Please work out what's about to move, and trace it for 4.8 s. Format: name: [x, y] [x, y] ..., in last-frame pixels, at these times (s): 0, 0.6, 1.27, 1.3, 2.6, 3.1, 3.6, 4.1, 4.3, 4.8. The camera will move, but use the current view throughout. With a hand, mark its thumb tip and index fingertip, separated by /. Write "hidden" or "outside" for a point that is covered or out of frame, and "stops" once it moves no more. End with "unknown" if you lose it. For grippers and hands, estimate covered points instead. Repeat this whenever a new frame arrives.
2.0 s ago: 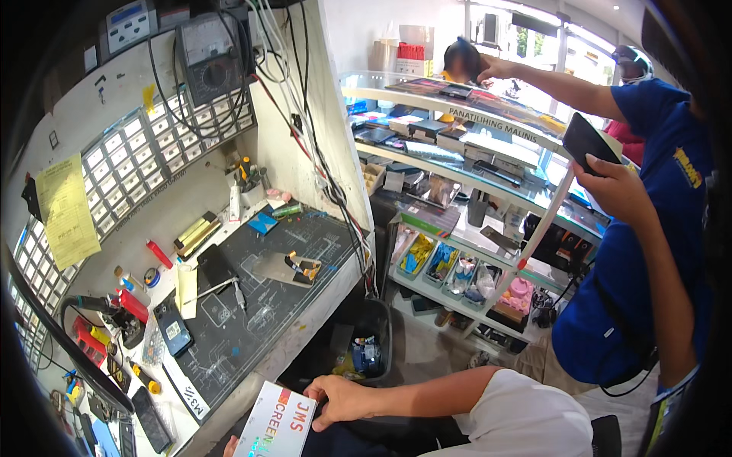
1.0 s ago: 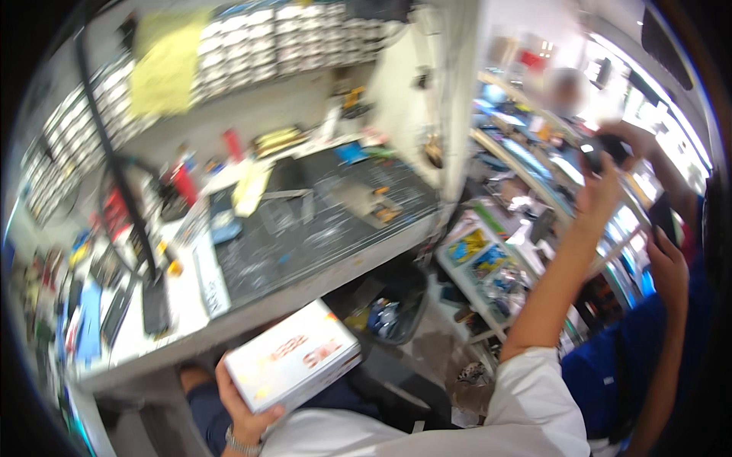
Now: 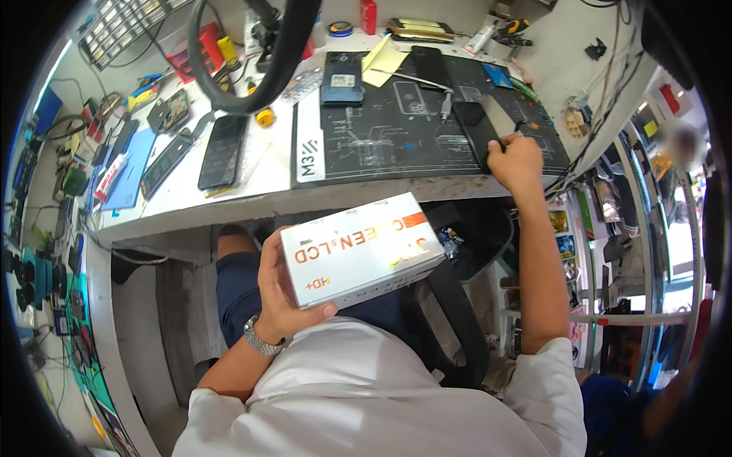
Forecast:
white JMS screen box: [360, 249] [339, 261] [336, 276] [338, 277] [345, 265] [351, 271] [370, 276] [378, 308] [377, 308] [435, 174]
red and clear padding bundle: hidden hidden [347, 298] [347, 298] [346, 273] [342, 267] [359, 255] [357, 296] [355, 293] [667, 130]
left hand: [335, 307]/[296, 225] [310, 280]/[288, 230] [328, 301]/[302, 235] [328, 306]/[302, 237] [309, 279]/[325, 233] [318, 261]/[328, 228] [323, 250]/[331, 227] [335, 275]/[337, 254] [331, 274]/[335, 249] [326, 126]/[365, 138]
right hand: [495, 144]/[508, 140] [387, 266]/[395, 243] [374, 308]/[365, 281] [373, 305]/[367, 279] [391, 260]/[387, 249] [366, 285]/[362, 271] [347, 272]/[334, 252] [367, 291]/[362, 275] [370, 295]/[365, 279] [607, 176]/[658, 138]

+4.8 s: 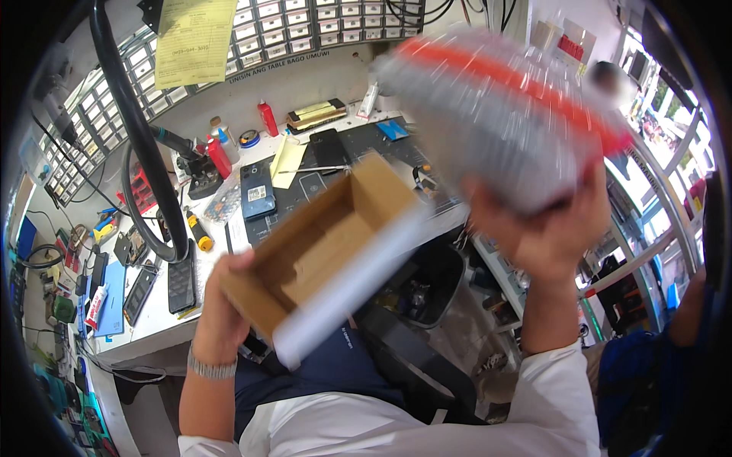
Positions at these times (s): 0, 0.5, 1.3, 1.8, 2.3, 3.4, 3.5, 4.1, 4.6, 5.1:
white JMS screen box: [326, 260] [362, 111] stops
red and clear padding bundle: [503, 114] [429, 130] [445, 136] [435, 160] stops
clear bubble wrap sleeve: hidden hidden hidden [422, 168] [410, 178] [280, 178] [275, 195] [282, 204] stops
silver-backed LCD screen with orange flex cable: hidden hidden hidden hidden [413, 176] [412, 134] [419, 137] [290, 296] [246, 319] [239, 315]
red protective film: hidden hidden hidden hidden hidden [385, 139] [391, 144] [293, 338] [264, 350] [260, 346]
left hand: [241, 247]/[279, 243] [334, 98]/[355, 113] [343, 110]/[323, 131] [404, 139]/[408, 160] [383, 177]/[380, 171] [251, 202]/[251, 193] [240, 203]/[223, 195] [278, 315]/[301, 272] [203, 325]/[241, 291] [205, 325]/[237, 292]
right hand: [465, 199]/[511, 124] [441, 153]/[443, 132] [444, 136]/[458, 124] [443, 180]/[444, 174] [447, 181]/[467, 167] [461, 130]/[451, 133] [471, 130]/[460, 133] [299, 240]/[301, 243] [278, 330]/[270, 322] [278, 324]/[270, 323]

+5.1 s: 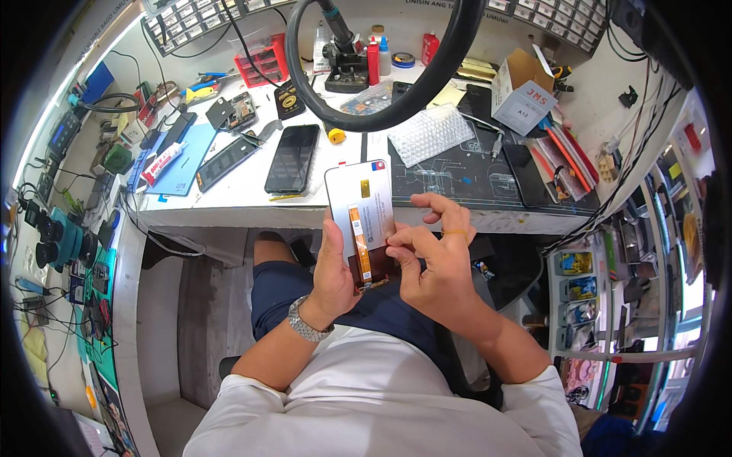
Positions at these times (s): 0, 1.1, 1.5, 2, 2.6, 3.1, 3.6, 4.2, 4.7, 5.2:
silver-backed LCD screen with orange flex cable: [364, 223] [318, 199] [321, 203] [327, 210] [321, 214] [315, 218] [314, 217] [312, 217] [327, 221] [350, 234]
red protective film: [373, 264] [366, 259] [359, 260] [353, 248] [357, 243] [354, 242] [351, 245] [346, 246] [351, 252] [357, 267]
left hand: [319, 220]/[366, 198] [264, 208]/[344, 181] [263, 208]/[355, 187] [263, 219]/[358, 192] [259, 238]/[341, 186] [251, 254]/[325, 188] [258, 250]/[332, 195] [250, 248]/[326, 193] [248, 239]/[330, 192] [260, 234]/[353, 207]
right hand: [401, 249]/[399, 243] [401, 275]/[387, 277] [400, 268]/[393, 273] [378, 258]/[381, 239] [368, 275]/[375, 262] [365, 284]/[367, 271] [364, 280]/[366, 265] [364, 284]/[371, 273] [364, 289]/[363, 282] [359, 286]/[357, 279]

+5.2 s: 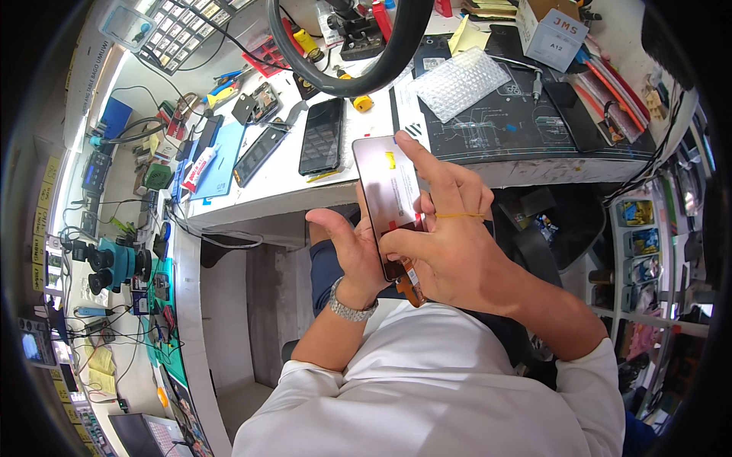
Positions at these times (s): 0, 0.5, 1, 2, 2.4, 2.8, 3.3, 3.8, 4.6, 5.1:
silver-backed LCD screen with orange flex cable: [389, 206] [400, 209] [406, 211] [406, 217] [402, 214] [377, 207] [342, 199] [342, 202] [343, 207] [337, 208]
red protective film: [401, 240] [404, 266] [404, 270] [411, 266] [409, 263] [406, 270] [459, 201] hidden hidden hidden
left hand: [295, 220]/[392, 175] [306, 219]/[400, 178] [314, 211]/[393, 171] [324, 214]/[392, 170] [325, 210]/[394, 171] [297, 201]/[402, 181] [288, 229]/[372, 168] [407, 257]/[376, 174] [413, 267]/[394, 188] [407, 266]/[385, 185]
right hand: [404, 261]/[400, 254] [408, 265]/[400, 263] [420, 257]/[401, 264] [416, 252]/[415, 245] [421, 243]/[416, 244] [435, 244]/[426, 258] [481, 187]/[468, 179] [430, 248]/[422, 244] [431, 259]/[427, 251] [427, 261]/[424, 253]

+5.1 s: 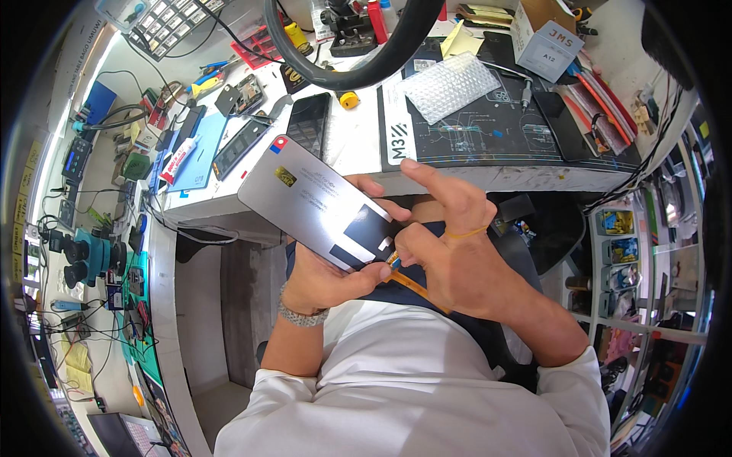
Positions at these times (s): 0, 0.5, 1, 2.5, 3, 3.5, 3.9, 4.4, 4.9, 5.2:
silver-backed LCD screen with orange flex cable: [319, 206] [319, 209] [317, 211] [234, 248] [203, 255] [193, 201] [182, 159] [177, 140] [193, 130] [187, 123]
left hand: [389, 267]/[370, 184] [387, 275]/[373, 189] [388, 275]/[374, 183] [287, 279]/[253, 220] [250, 273]/[192, 222] [209, 219]/[182, 170] [194, 171]/[181, 132] [194, 155]/[184, 114] [204, 143]/[199, 101] [196, 142]/[197, 97]
right hand: [409, 263]/[407, 254] [408, 266]/[415, 262] [398, 271]/[404, 258] [308, 276]/[303, 265] [285, 244]/[268, 255] [252, 215]/[236, 220] [231, 166]/[214, 168] [234, 142]/[215, 141] [236, 147]/[224, 140] [228, 144]/[214, 135]

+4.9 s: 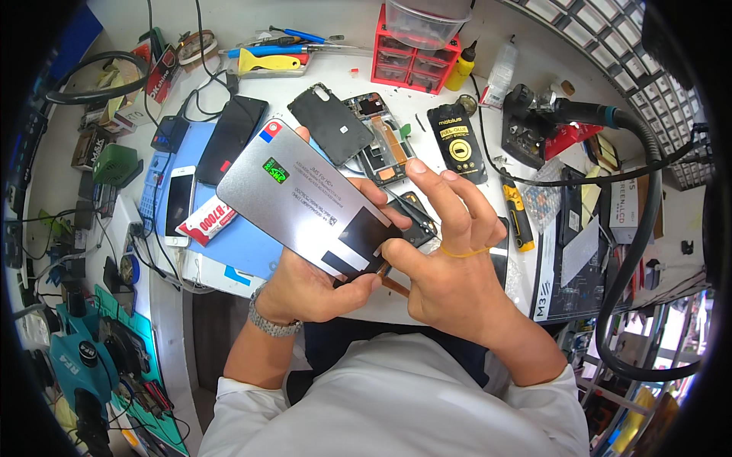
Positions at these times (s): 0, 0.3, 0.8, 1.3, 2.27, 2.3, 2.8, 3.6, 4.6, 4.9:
silver-backed LCD screen with orange flex cable: [309, 202] [301, 188] [314, 210] [318, 200] [304, 225] [305, 224] [313, 218] [356, 267] [358, 276] [328, 270]
left hand: [376, 275]/[348, 154] [365, 274]/[341, 139] [372, 309]/[375, 188] [377, 297]/[380, 190] [386, 292]/[305, 154] [386, 293]/[309, 156] [389, 292]/[342, 167] [381, 325]/[394, 276] [377, 330]/[371, 309] [353, 318]/[346, 301]
right hand: [403, 269]/[399, 265] [395, 265]/[390, 258] [381, 296]/[390, 299] [392, 289]/[394, 285] [399, 288]/[412, 286] [398, 286]/[412, 286] [400, 278]/[412, 285] [441, 243]/[433, 218] [407, 237]/[401, 227] [369, 231]/[371, 218]

